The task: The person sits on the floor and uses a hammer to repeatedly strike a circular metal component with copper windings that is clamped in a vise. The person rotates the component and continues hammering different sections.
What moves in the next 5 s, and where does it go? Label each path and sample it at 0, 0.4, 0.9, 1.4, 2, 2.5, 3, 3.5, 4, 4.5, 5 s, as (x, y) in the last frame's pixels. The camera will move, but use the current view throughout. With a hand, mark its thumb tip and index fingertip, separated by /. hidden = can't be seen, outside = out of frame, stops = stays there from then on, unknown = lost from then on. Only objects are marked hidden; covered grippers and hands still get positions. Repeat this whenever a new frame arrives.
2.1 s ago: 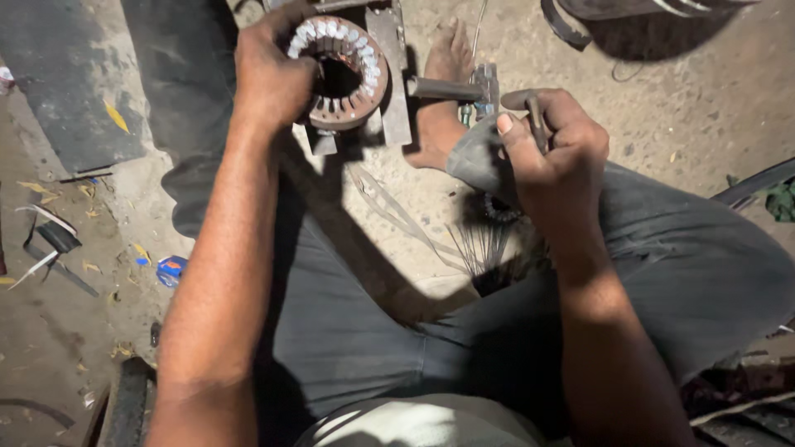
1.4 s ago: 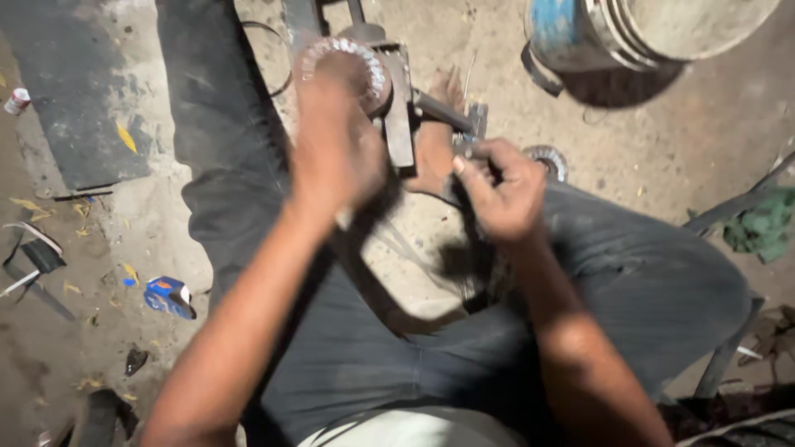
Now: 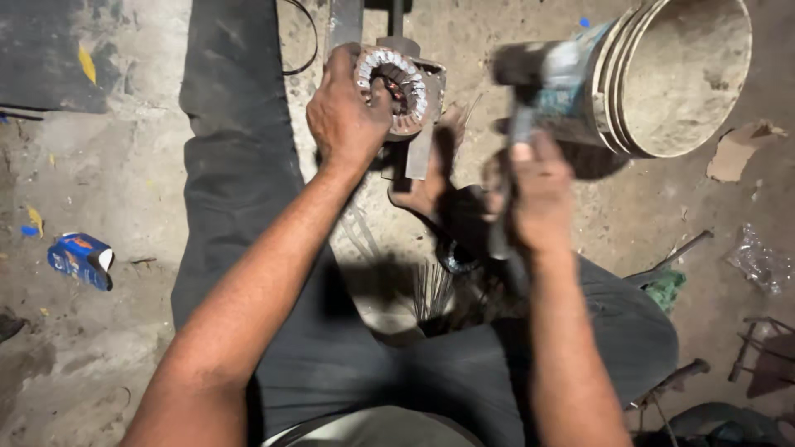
round motor stator with copper windings: (390, 91) (390, 88) (392, 87) (394, 82) (400, 83) (408, 95) stops
steel hammer with metal handle: (522, 118) (596, 58) (602, 40) (520, 48) (501, 115) (499, 192) (487, 192) (486, 191) (513, 176) (495, 160) (531, 174)
left hand: (378, 81)/(354, 51) (380, 87)/(354, 52) (380, 85)/(354, 52) (378, 90)/(354, 54) (376, 91)/(369, 44) (354, 55)/(336, 39) (437, 104)/(437, 88) (440, 103)/(432, 92) (443, 110)/(436, 96) (441, 129)/(444, 109) (439, 93)/(436, 89)
right hand: (512, 143)/(498, 131) (578, 105)/(535, 113) (597, 78)/(552, 101) (519, 95)/(507, 124) (490, 128)/(473, 151) (498, 205)/(481, 240) (484, 211)/(464, 230) (484, 208)/(466, 235) (507, 198)/(488, 223) (485, 182)/(485, 192) (522, 196)/(501, 219)

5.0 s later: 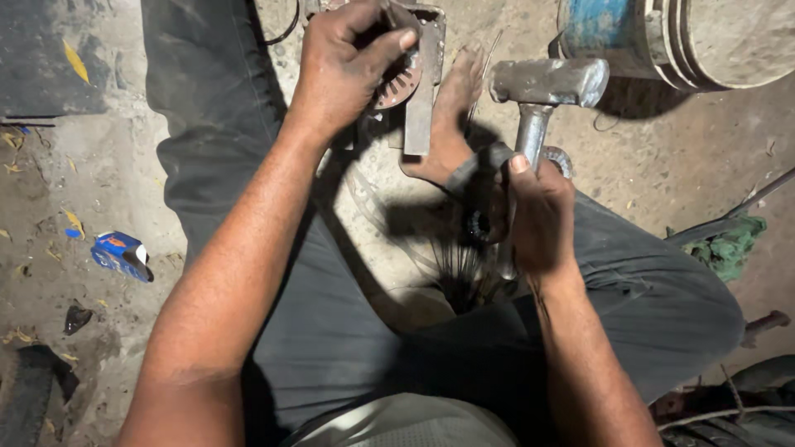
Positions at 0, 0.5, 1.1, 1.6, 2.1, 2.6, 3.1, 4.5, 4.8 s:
steel hammer with metal handle: (533, 128) (527, 127) (521, 120) (520, 124) (530, 114) (487, 103) (525, 114) (523, 103) (549, 103)
left hand: (410, 39)/(407, 33) (429, 77)/(424, 57) (416, 29)/(409, 8) (412, 40)/(399, 25) (431, 73)/(433, 48) (422, 80)/(424, 58) (396, 14)/outside (430, 61)/(437, 31) (427, 62)/(427, 33)
right hand: (522, 157)/(499, 187) (513, 161)/(495, 187) (508, 157)/(490, 186) (510, 157)/(494, 189) (502, 149)/(494, 164) (481, 140)/(483, 157) (511, 143)/(497, 178) (484, 134)/(491, 140) (519, 143)/(508, 163)

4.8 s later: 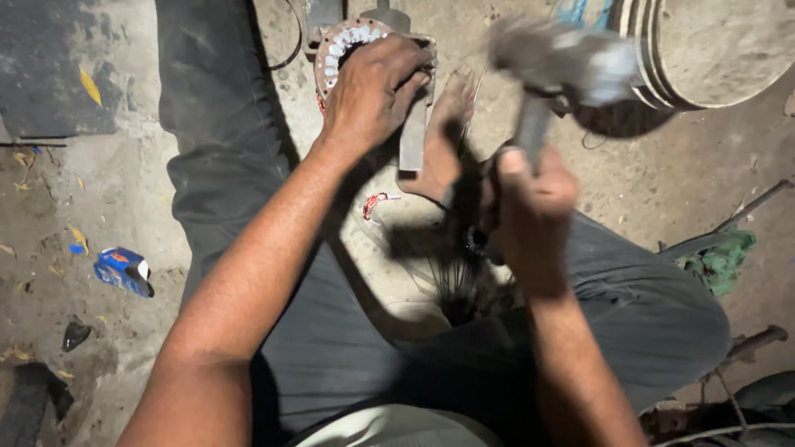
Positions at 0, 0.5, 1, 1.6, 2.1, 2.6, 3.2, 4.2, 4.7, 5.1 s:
round motor stator with copper windings: (365, 70) (365, 70) (365, 70) (366, 58) (386, 61) (342, 71) (356, 72) (369, 80) (362, 65) (374, 60)
steel hammer with metal handle: (534, 118) (526, 117) (496, 122) (474, 127) (488, 124) (477, 134) (476, 136) (476, 75) stops
left hand: (424, 82)/(423, 56) (421, 86)/(421, 65) (411, 65)/(412, 43) (421, 81)/(413, 66) (405, 71)/(396, 60) (408, 64)/(385, 65) (394, 47)/(384, 25) (351, 30)/(325, 13) (334, 65)/(310, 48) (357, 69)/(328, 31)
right hand: (509, 154)/(499, 173) (502, 153)/(488, 168) (484, 148)/(475, 177) (459, 156)/(452, 171) (475, 155)/(462, 176) (467, 156)/(458, 179) (468, 162)/(463, 173) (383, 120)/(404, 102) (412, 102)/(421, 89) (439, 100)/(439, 91)

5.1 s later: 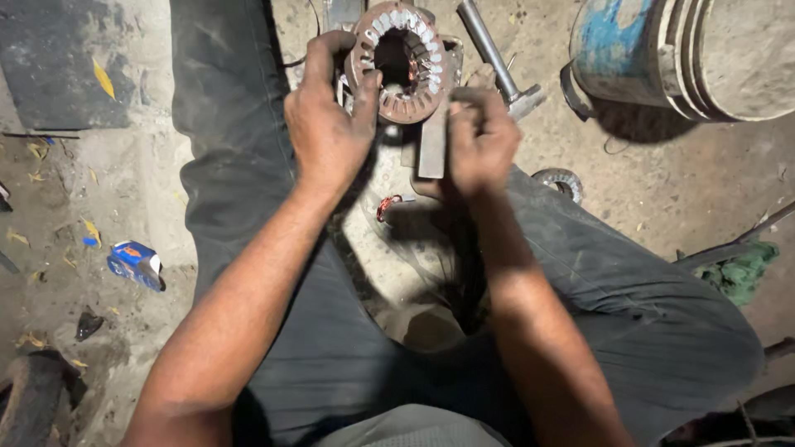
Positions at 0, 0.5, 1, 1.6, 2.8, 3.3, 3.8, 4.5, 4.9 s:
round motor stator with copper windings: (396, 62) (426, 64) (426, 71) (410, 65) (411, 84) (408, 87) (419, 85) stops
steel hammer with metal handle: (503, 79) (502, 78) (490, 86) (500, 122) (479, 123) (479, 136) (480, 139) (479, 139) (561, 141)
thin metal punch: hidden hidden hidden hidden hidden hidden (415, 84) (435, 81) hidden
left hand: (376, 71)/(348, 29) (389, 83)/(370, 31) (385, 98)/(368, 44) (358, 52)/(340, 9) (389, 83)/(400, 49) (392, 82)/(401, 51) (439, 89)/(438, 71) (452, 100)/(431, 88) (449, 119)/(452, 96)
right hand: (459, 106)/(459, 96) (505, 76)/(498, 90) (498, 74)/(487, 92) (504, 99)/(497, 105) (459, 139)/(452, 152) (467, 152)/(464, 143) (463, 146)/(454, 170) (463, 147)/(450, 166) (533, 156)/(521, 178)

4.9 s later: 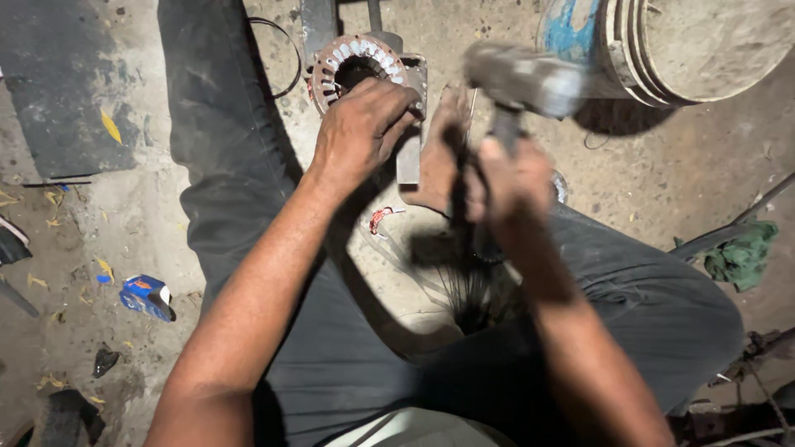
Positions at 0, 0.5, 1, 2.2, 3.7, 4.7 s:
steel hammer with metal handle: (507, 124) (502, 143) (528, 134) (496, 132) (487, 134) (465, 128)
thin metal punch: hidden hidden hidden (401, 84) (403, 63) hidden
left hand: (414, 118)/(412, 96) (412, 121)/(411, 100) (412, 122)/(412, 102) (411, 97)/(408, 75) (409, 78)/(411, 61) (420, 101)/(421, 78)
right hand: (489, 142)/(483, 164) (485, 166)/(480, 183) (503, 155)/(485, 187) (482, 147)/(473, 169) (475, 147)/(467, 169) (454, 142)/(441, 134)

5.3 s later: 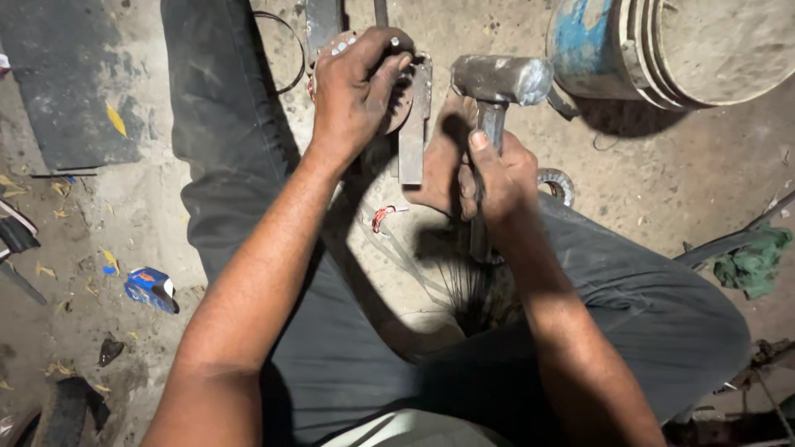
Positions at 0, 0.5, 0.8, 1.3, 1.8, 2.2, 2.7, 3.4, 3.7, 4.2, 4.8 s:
round motor stator with copper windings: (364, 82) (364, 82) (364, 82) (364, 82) (364, 82) (364, 82) (364, 82) (363, 85) (368, 101) (377, 76) (364, 79)
steel hammer with metal handle: (492, 122) (499, 118) (510, 114) (499, 92) (490, 108) (500, 109) (501, 107) (537, 95) (542, 98) (544, 105) (428, 77)
thin metal punch: (395, 43) (406, 55) (410, 57) (345, 34) (399, 49) (418, 65) (399, 47) (358, 27) (340, 19) (309, 4) hidden
left hand: (404, 60)/(403, 49) (412, 70)/(410, 50) (411, 72)/(411, 52) (374, 45)/(375, 32) (403, 60)/(407, 42) (414, 76)/(415, 54) (405, 56)/(401, 41) (334, 71)/(324, 48) (329, 93)/(328, 64) (341, 44)/outside (343, 69)/(325, 40)
right hand: (479, 135)/(460, 152) (483, 132)/(474, 157) (487, 131)/(475, 160) (487, 115)/(475, 134) (477, 123)/(467, 148) (476, 123)/(461, 147) (477, 125)/(482, 167) (517, 114)/(510, 123) (523, 112)/(509, 127) (522, 123)/(514, 140) (427, 82)/(438, 105)

